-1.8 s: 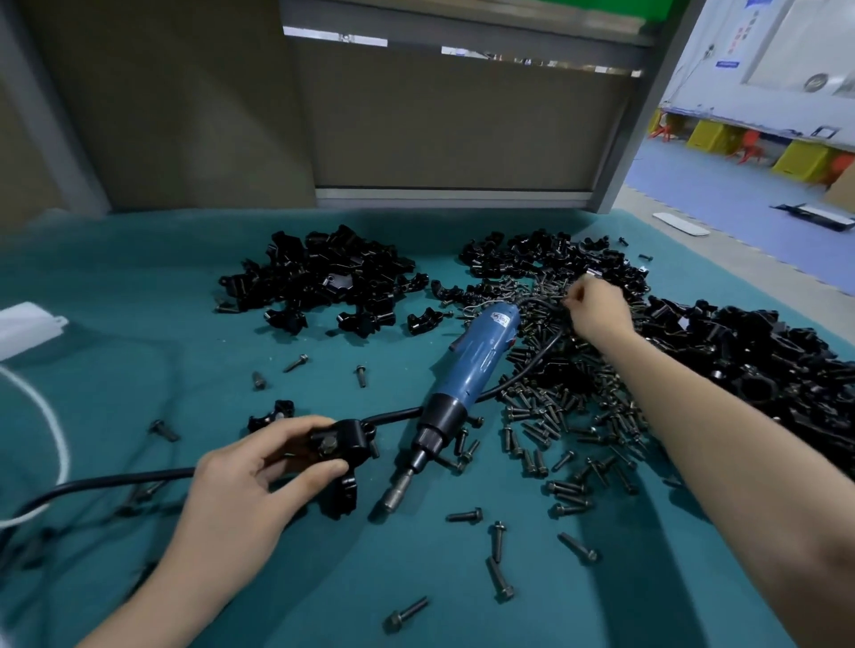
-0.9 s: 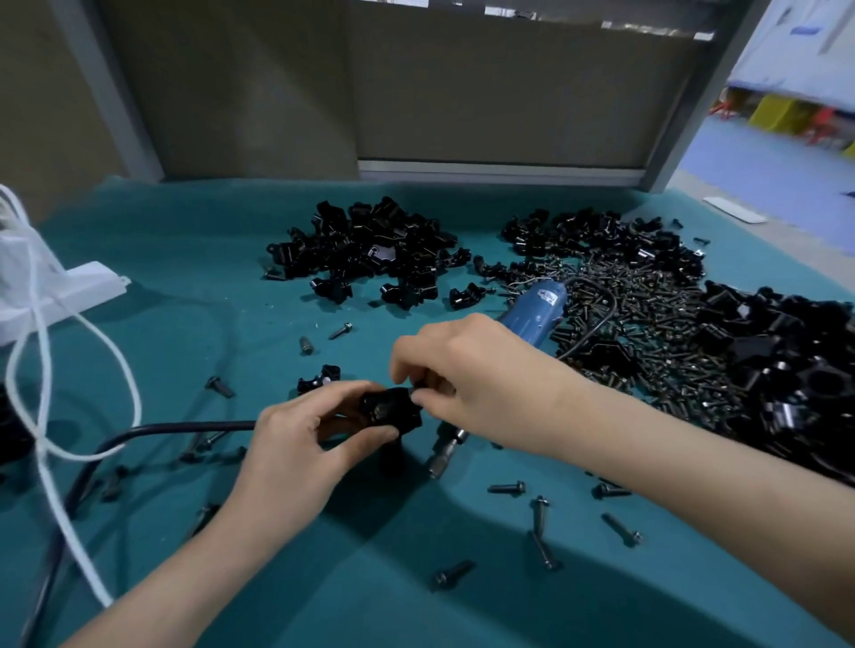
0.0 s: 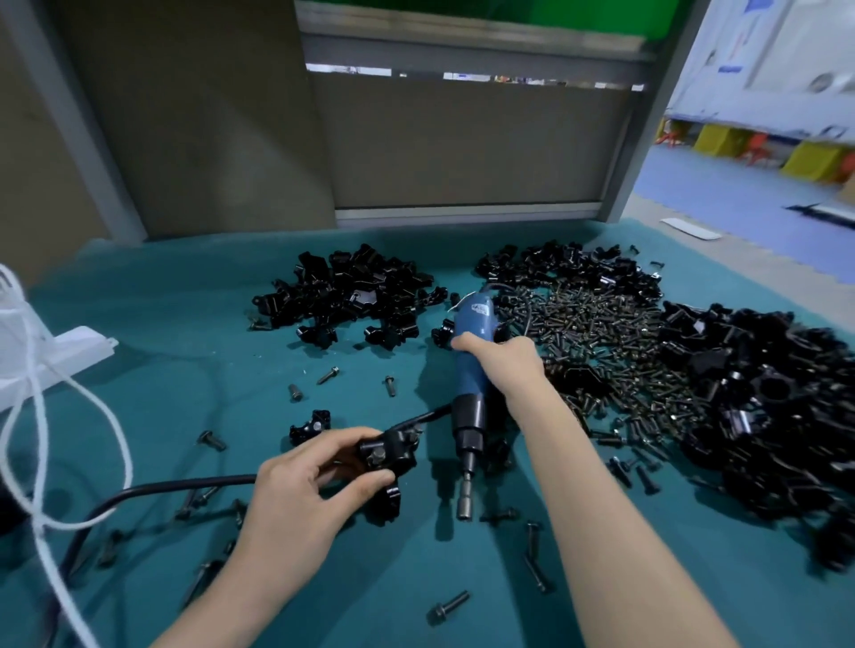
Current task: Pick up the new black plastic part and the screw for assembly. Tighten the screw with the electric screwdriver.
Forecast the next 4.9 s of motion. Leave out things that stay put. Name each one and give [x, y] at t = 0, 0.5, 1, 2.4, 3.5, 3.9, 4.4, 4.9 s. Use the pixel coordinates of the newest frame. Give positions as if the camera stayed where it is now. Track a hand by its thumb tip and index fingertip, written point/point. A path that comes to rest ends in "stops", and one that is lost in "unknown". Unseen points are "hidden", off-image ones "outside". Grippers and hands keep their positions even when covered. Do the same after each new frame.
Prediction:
blue electric screwdriver: [472, 374] [512, 274] [491, 256] [457, 283] [495, 268] [495, 266] [485, 265] [478, 265]
black plastic clamp assembly: [387, 462] [388, 478] [386, 502] [399, 529] [392, 501] [378, 481] [368, 483] [367, 487]
metal hex-head screw: [412, 436] [410, 443] [415, 457] [436, 485] [434, 468] [419, 474] [418, 479] [417, 486]
left hand: [391, 482]/[392, 433] [392, 487]/[393, 448] [406, 495]/[400, 467] [415, 525]/[416, 493] [415, 481]/[410, 475] [403, 457]/[415, 448] [407, 480]/[412, 461] [399, 483]/[403, 481]
right hand: [449, 341]/[474, 357] [550, 206]/[499, 215] [492, 192]/[472, 209] [454, 212]/[433, 227] [508, 207]/[479, 213] [511, 204]/[484, 208] [499, 205]/[470, 211] [487, 205]/[462, 212]

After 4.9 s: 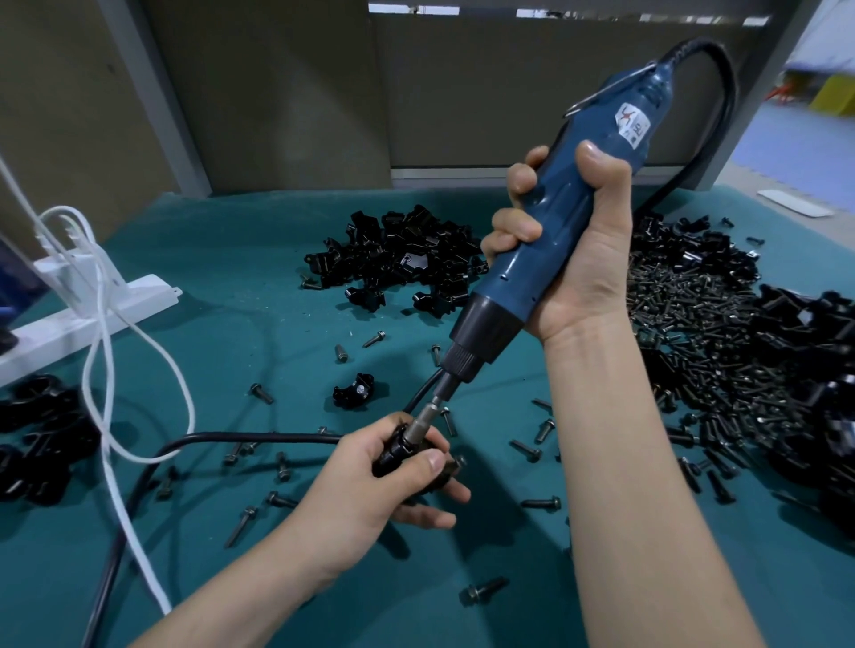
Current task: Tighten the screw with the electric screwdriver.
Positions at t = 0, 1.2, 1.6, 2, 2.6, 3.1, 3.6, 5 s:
blue electric screwdriver: [550, 224] [602, 246] [608, 235] [571, 275] [479, 376] [485, 397] stops
black plastic clamp assembly: [406, 457] [411, 516] [397, 458] [370, 421] [368, 419] [381, 427] [350, 416] [364, 425]
metal hex-head screw: [458, 462] [445, 481] [428, 423] [391, 383] [389, 377] [438, 357] [401, 352] [393, 389]
left hand: [440, 457]/[443, 455] [443, 453]/[481, 485] [405, 398]/[442, 451] [366, 358]/[410, 397] [374, 387]/[390, 390] [401, 396]/[404, 397] [362, 387]/[393, 387] [376, 399]/[403, 395]
right hand: [566, 153]/[534, 162] [650, 161]/[600, 164] [647, 152]/[605, 168] [546, 192]/[532, 221] [433, 294]/[484, 310] [428, 307]/[396, 329] [395, 336]/[389, 326] [382, 384]/[396, 374]

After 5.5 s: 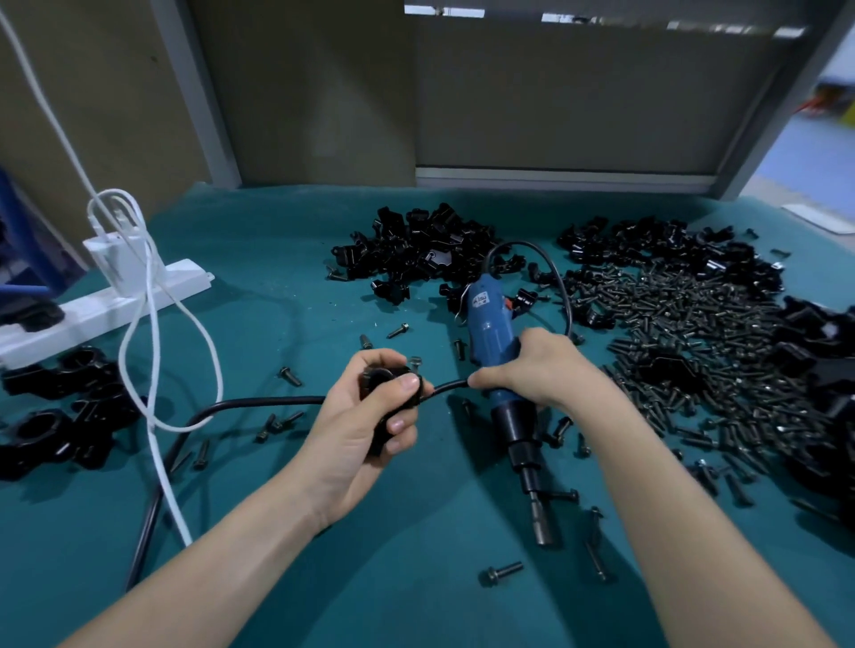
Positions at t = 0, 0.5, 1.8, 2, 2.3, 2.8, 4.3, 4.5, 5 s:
blue electric screwdriver: [501, 367] [548, 260] [557, 240] [566, 236] [557, 230] [552, 240] [593, 262] [594, 263] [564, 274]
black plastic clamp assembly: [387, 398] [386, 396] [393, 407] [387, 401] [397, 406] [392, 441] [420, 397] [411, 395] [396, 405]
metal hex-head screw: [414, 365] [417, 385] [422, 401] [424, 399] [425, 410] [426, 429] [454, 376] [445, 374] [434, 391]
left hand: [425, 388]/[406, 369] [428, 402]/[401, 379] [415, 432]/[419, 401] [426, 399]/[411, 399] [410, 370]/[407, 404] [431, 399]/[423, 422] [438, 395]/[440, 379] [447, 413]/[434, 364] [438, 409]/[420, 369]
right hand: [466, 382]/[508, 371] [545, 205]/[515, 216] [535, 201]/[538, 211] [545, 196]/[548, 206] [529, 195]/[532, 201] [556, 196]/[526, 188] [607, 213]/[594, 213] [598, 214]/[591, 221] [565, 224]/[563, 238]

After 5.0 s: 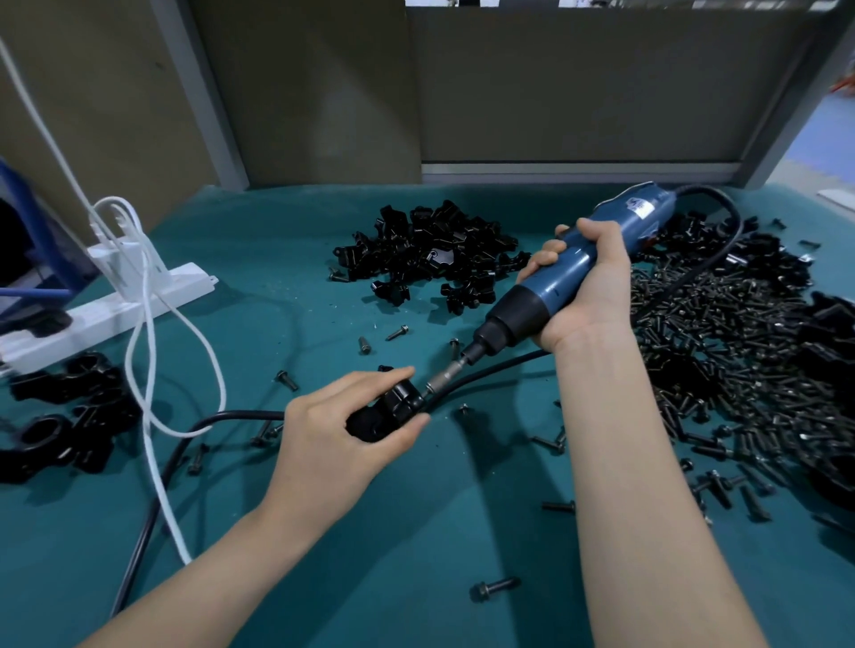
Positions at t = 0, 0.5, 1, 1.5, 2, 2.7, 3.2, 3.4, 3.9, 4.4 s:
blue electric screwdriver: [564, 274] [557, 258] [582, 248] [578, 210] [540, 204] [553, 207] [540, 218] [551, 230] [541, 244] [533, 246]
black plastic clamp assembly: [387, 412] [373, 410] [385, 405] [387, 411] [400, 434] [391, 428] [391, 454] [395, 458] stops
left hand: [429, 416]/[412, 374] [376, 385]/[400, 417] [406, 380]/[394, 399] [381, 365]/[397, 392] [407, 388]/[410, 424] [391, 380]/[407, 412] [410, 399]/[412, 434] [422, 405]/[429, 442] [428, 415]/[433, 455] [425, 414]/[431, 452]
right hand: [565, 221]/[563, 236] [556, 212]/[551, 212] [582, 199]/[576, 204] [557, 169]/[553, 174] [510, 180]/[499, 178] [534, 171]/[516, 167] [521, 173]/[507, 172] [545, 177]/[524, 179] [537, 188]/[514, 189] [527, 193]/[508, 194]

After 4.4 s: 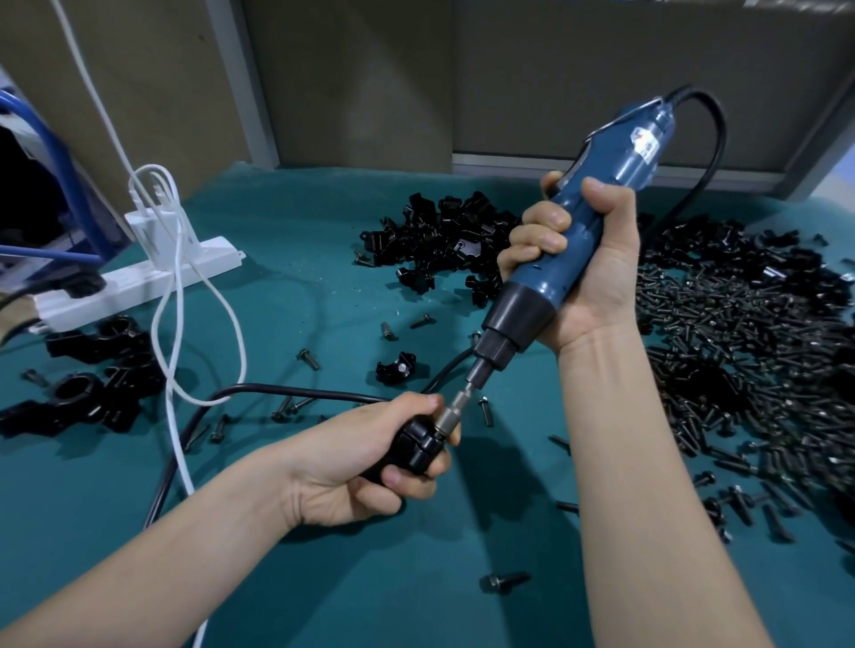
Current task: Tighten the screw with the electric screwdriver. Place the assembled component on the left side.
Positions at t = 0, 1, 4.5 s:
blue electric screwdriver: [572, 242] [567, 243] [554, 345]
left hand: [448, 403]/[451, 441] [449, 411]/[449, 440] [586, 167]/[572, 187]
right hand: [571, 187]/[551, 187] [574, 186]/[548, 181] [573, 275]/[522, 304]

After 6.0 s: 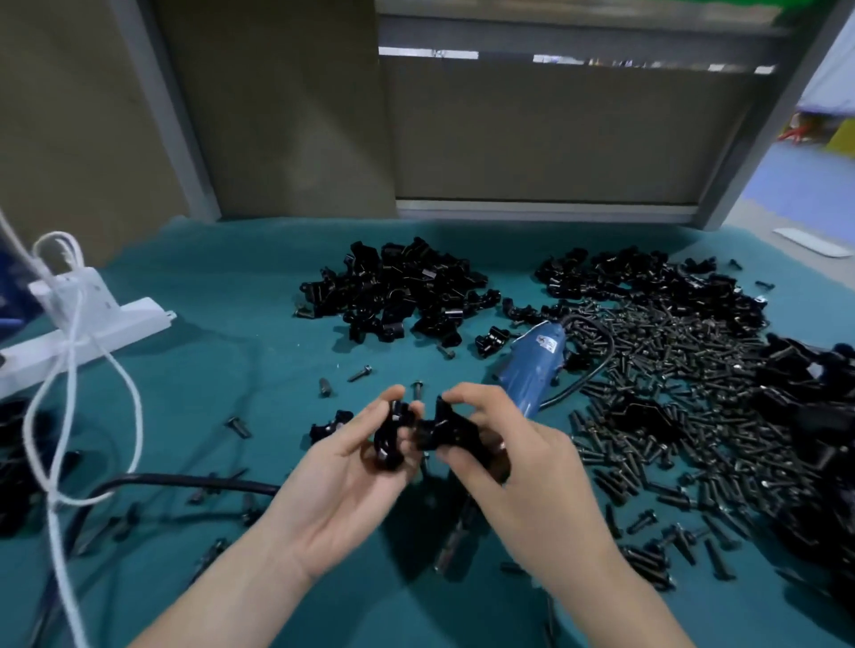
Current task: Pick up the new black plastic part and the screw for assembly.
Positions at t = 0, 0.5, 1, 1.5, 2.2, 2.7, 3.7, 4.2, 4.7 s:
black plastic clamp cap: [390, 436] [418, 439] [412, 435] [417, 428] [406, 450] [405, 468] [399, 456] [410, 458] [414, 455]
black plastic clamp bracket: [456, 436] [473, 446] [461, 449] [466, 467] [414, 476] [377, 482] [357, 482] [381, 485] [378, 479]
left hand: [390, 408]/[413, 387] [406, 415]/[447, 396] [410, 416]/[436, 387] [433, 434]/[440, 401] [415, 494]/[412, 406] [409, 499]/[412, 437] [403, 491]/[397, 427] [418, 492]/[410, 444] [412, 503]/[385, 421]
right hand: [432, 451]/[436, 403] [443, 447]/[442, 409] [431, 454]/[428, 419] [440, 471]/[429, 415] [399, 480]/[390, 419] [412, 481]/[407, 452] [407, 481]/[418, 476] [415, 453]/[434, 464] [422, 436]/[406, 441]

